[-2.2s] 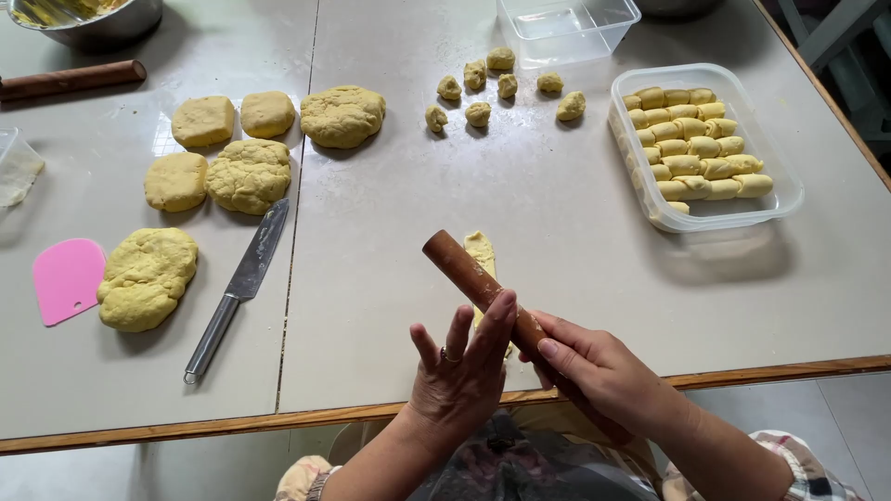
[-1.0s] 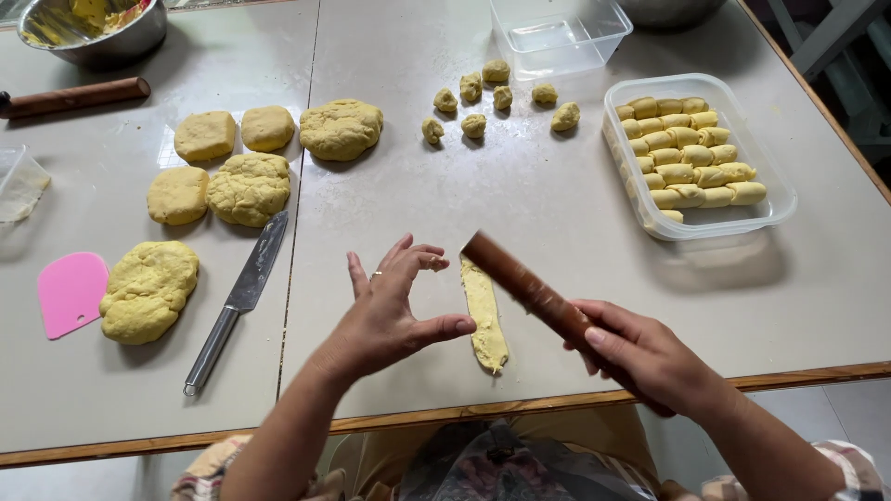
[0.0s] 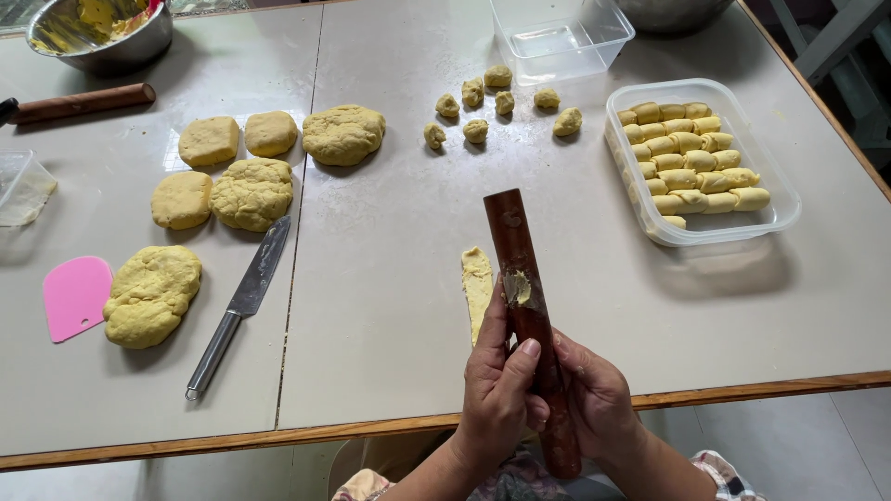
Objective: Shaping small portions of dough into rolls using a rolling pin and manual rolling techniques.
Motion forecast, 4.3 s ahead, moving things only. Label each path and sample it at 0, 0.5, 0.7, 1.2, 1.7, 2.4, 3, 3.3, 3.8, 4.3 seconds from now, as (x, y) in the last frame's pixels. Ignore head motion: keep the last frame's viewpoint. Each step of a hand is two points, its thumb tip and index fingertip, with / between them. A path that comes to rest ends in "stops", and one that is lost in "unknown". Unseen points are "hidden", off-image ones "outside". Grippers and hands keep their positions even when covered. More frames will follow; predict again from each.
wooden rolling pin: (533, 334) (533, 327) (532, 323) (563, 303) (560, 308) (564, 299) (547, 306) (545, 286) (559, 293) (528, 318)
left hand: (530, 340)/(504, 275) (529, 336)/(499, 271) (531, 334)/(504, 274) (510, 341)/(491, 301) (515, 363)/(489, 302) (505, 326)/(478, 297) (471, 335)/(467, 292) (461, 320)/(381, 256) (527, 374)/(503, 308) (461, 340)/(459, 323)
right hand: (557, 340)/(520, 350) (549, 334)/(515, 311) (547, 333)/(521, 308) (571, 308)/(549, 301) (569, 314)/(551, 311) (575, 313)/(561, 277) (563, 320)/(537, 294) (558, 303)/(541, 256) (571, 295)/(561, 288) (528, 333)/(516, 303)

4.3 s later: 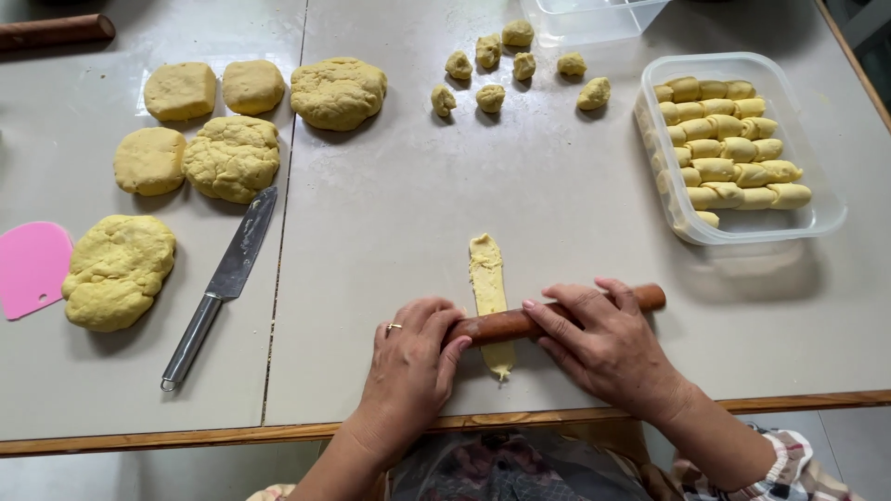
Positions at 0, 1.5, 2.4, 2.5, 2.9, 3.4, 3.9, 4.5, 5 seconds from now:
wooden rolling pin: (540, 319) (522, 236) (528, 279) (528, 281) (530, 307) (532, 330) (530, 357) (530, 370) (516, 308)
left hand: (465, 339)/(462, 319) (474, 215)/(443, 190) (492, 353)/(471, 281) (480, 325)/(465, 266) (488, 337)/(464, 276) (489, 307)/(462, 263) (483, 354)/(459, 296) (463, 413)/(439, 337) (471, 318)/(446, 264)
right hand: (540, 335)/(528, 302) (497, 223)/(491, 195) (524, 332)/(512, 272) (529, 317)/(514, 263) (515, 343)/(512, 286) (505, 334)/(504, 286) (521, 367)/(514, 313) (560, 387)/(541, 355) (503, 341)/(487, 294)

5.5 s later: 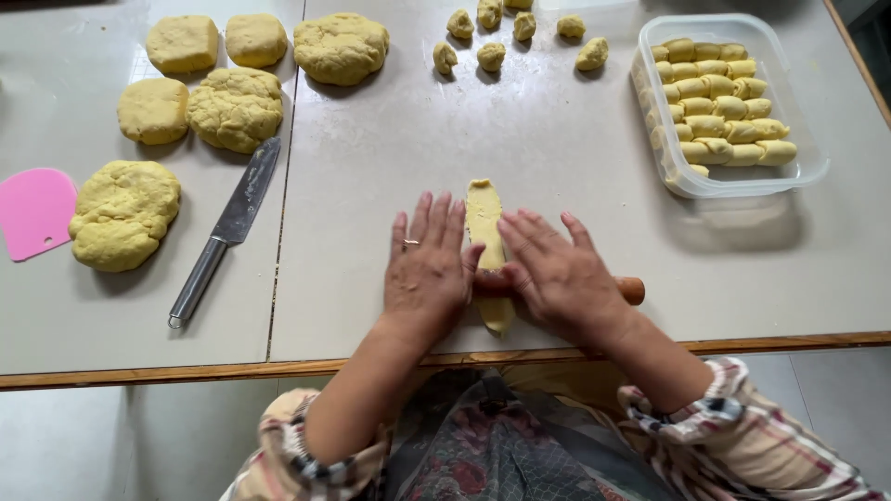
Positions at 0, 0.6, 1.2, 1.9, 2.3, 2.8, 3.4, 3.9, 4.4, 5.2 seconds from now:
wooden rolling pin: (521, 285) (530, 327) (517, 230) (511, 183) (503, 155) (516, 153) (560, 130) stops
yellow dough piece: (487, 253) (487, 253) (487, 253) (487, 253) (487, 253) (487, 253) (486, 260) (488, 265) (488, 270) (490, 273)
left hand: (487, 249)/(461, 204) (480, 380)/(464, 312) (499, 254)/(464, 196) (481, 186)/(450, 146) (404, 114)/(372, 75) (401, 109)/(386, 72) (472, 194)/(478, 178) (474, 204)/(477, 195) (472, 212)/(469, 204) (475, 225)/(472, 218)
right hand: (502, 269)/(496, 223) (545, 357)/(513, 318) (498, 252)/(501, 196) (494, 202)/(492, 153) (480, 160)/(492, 121) (515, 118)/(534, 126) (493, 188)/(477, 172) (497, 211)/(479, 191) (489, 210)/(492, 197) (500, 223)/(491, 217)

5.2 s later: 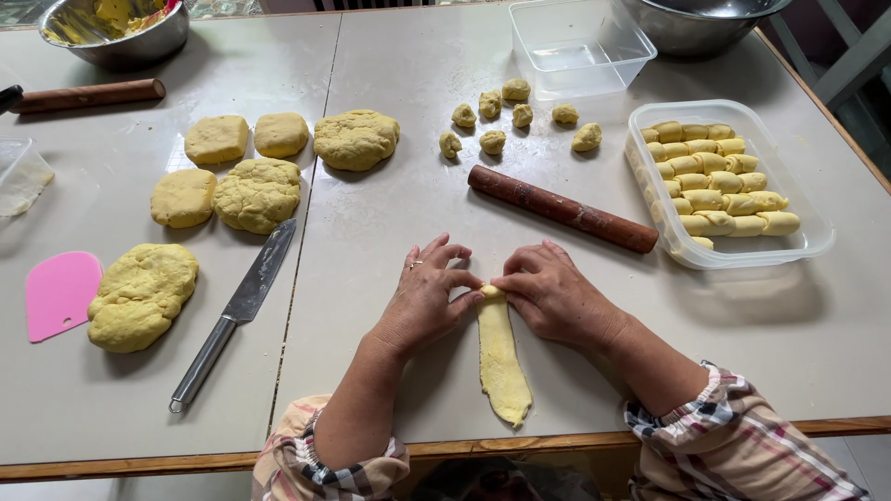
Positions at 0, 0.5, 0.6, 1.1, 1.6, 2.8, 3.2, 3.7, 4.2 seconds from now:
yellow dough piece: (498, 352) (499, 355) (498, 356) (499, 359) (502, 365) (506, 386) (507, 389) (511, 410) (517, 418)
left hand: (482, 300)/(479, 294) (485, 306)/(478, 296) (491, 298)/(477, 282) (489, 327)/(483, 306) (492, 328)/(485, 315) (504, 386)/(492, 365) (507, 394)/(501, 365) (525, 448)/(496, 363) (514, 439)/(506, 387)
right hand: (508, 298)/(498, 292) (511, 299)/(498, 297) (506, 282)/(497, 283) (501, 318)/(491, 280) (501, 335)/(497, 307) (511, 389)/(504, 365) (516, 397)/(512, 381) (528, 440)/(510, 385) (535, 429)/(508, 386)

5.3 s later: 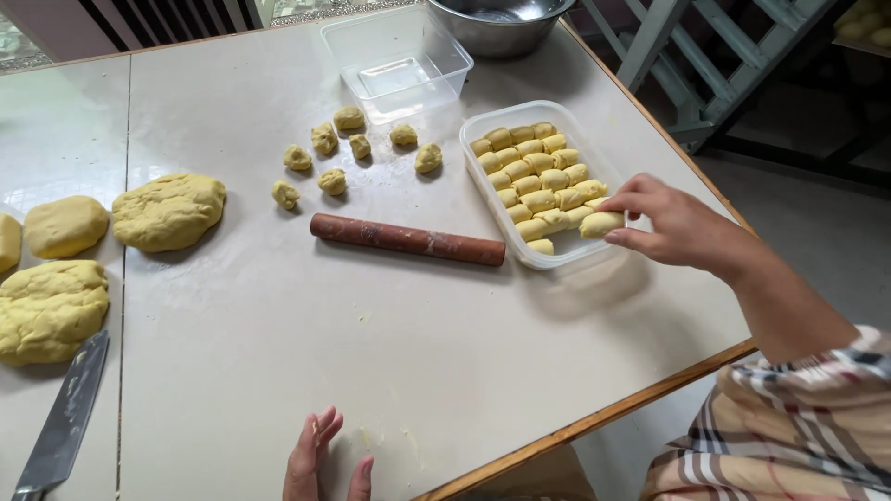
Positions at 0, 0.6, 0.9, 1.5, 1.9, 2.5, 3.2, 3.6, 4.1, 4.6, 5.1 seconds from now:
wooden rolling pin: (406, 239) (406, 239) (406, 239) (411, 239) (446, 279) (465, 304) (478, 308) stops
yellow dough piece: (601, 224) (562, 242) stops
yellow dough piece: (285, 195) (285, 195) (285, 195) (285, 195) (287, 230) (355, 346) hidden hidden hidden hidden hidden
left hand: (369, 460)/(310, 416) (380, 477)/(313, 424) (379, 461)/(316, 420) (312, 205)/(284, 177) (292, 237)/(277, 209) (383, 352)/(346, 329) (393, 373)/(394, 323) (417, 368)/(410, 322) (279, 382)/(350, 314) (318, 386)/(396, 312) (249, 391)/(338, 306)
right hand: (610, 239)/(597, 213) (568, 241)/(576, 237) (566, 243)/(571, 240) (403, 267)/(394, 222) (439, 292)/(423, 257) (458, 315)/(430, 275) (379, 337)/(350, 298) (331, 421)/(291, 348) (333, 494)/(294, 429) (334, 461)/(291, 368) outside/(292, 489)

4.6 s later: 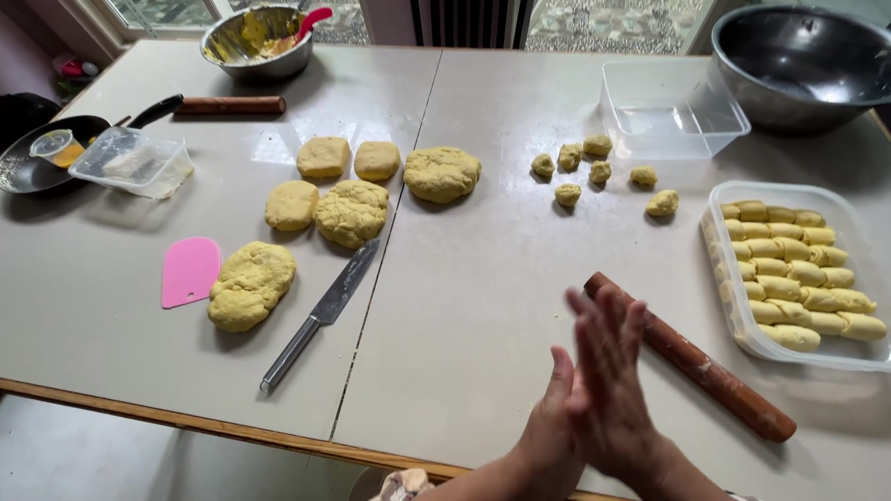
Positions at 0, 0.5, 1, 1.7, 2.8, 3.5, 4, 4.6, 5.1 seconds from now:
wooden rolling pin: (688, 356) (688, 356) (688, 356) (686, 356) (624, 372) (619, 348) (611, 312) (614, 373) (613, 391)
yellow dough piece: hidden hidden hidden (552, 359) (559, 360) (563, 344) stops
left hand: (558, 345)/(625, 319) (512, 323)/(580, 293) (567, 346)/(624, 355) (579, 376)/(556, 339) (572, 352)/(552, 316) (570, 343)/(547, 300) (559, 259)/(541, 235) (556, 429)/(555, 355) (563, 417)/(553, 347)
right hand: (578, 402)/(580, 320) (539, 490)/(533, 405) (577, 377)/(590, 306) (631, 340)/(631, 296) (568, 367)/(558, 324) (580, 346)/(578, 302) (571, 265)/(573, 244) (581, 418)/(579, 354) (572, 400)/(574, 346)

